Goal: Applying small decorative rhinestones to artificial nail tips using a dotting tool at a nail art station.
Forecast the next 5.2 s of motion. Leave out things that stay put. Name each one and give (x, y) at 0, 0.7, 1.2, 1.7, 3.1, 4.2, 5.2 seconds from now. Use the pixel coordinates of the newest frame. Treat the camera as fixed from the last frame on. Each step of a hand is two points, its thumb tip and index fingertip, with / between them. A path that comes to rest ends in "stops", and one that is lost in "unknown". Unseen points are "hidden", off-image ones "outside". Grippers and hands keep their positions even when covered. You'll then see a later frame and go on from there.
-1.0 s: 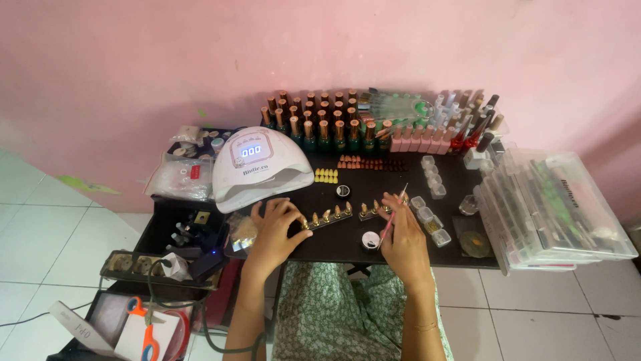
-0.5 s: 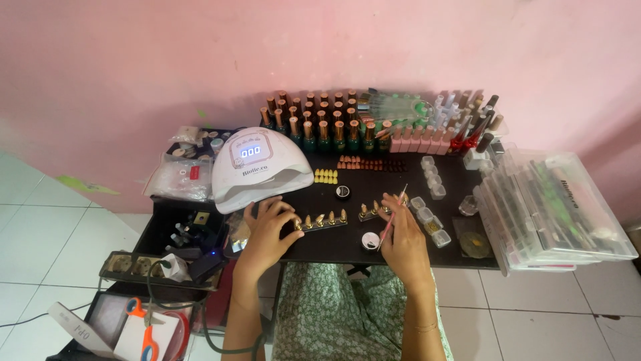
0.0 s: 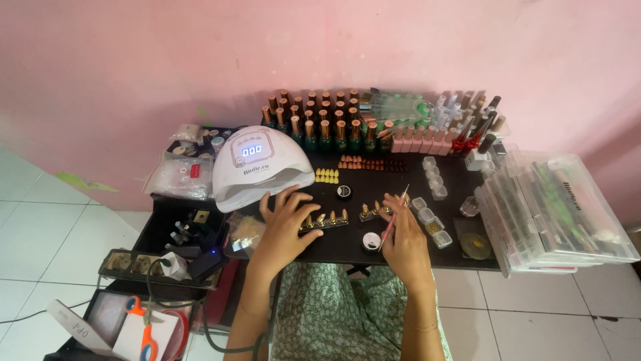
single gold nail tip holder: (365, 211) (365, 211) (365, 211) (365, 211) (364, 211) (347, 227) (349, 228)
left hand: (321, 232)/(317, 213) (333, 230)/(328, 209) (340, 226)/(343, 213) (343, 221)/(342, 220) (363, 219)/(362, 207) (345, 218)/(346, 211) (324, 224)/(319, 221)

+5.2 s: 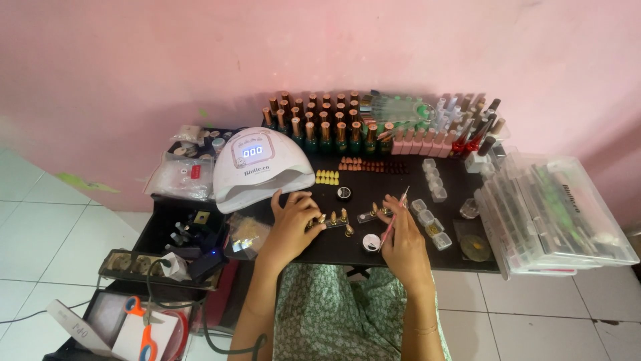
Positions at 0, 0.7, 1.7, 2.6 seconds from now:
single gold nail tip holder: (349, 230) (347, 227) (363, 214) (361, 214)
left hand: (324, 226)/(319, 223) (349, 235)/(342, 220) (362, 213)/(362, 212) (357, 215)/(353, 213)

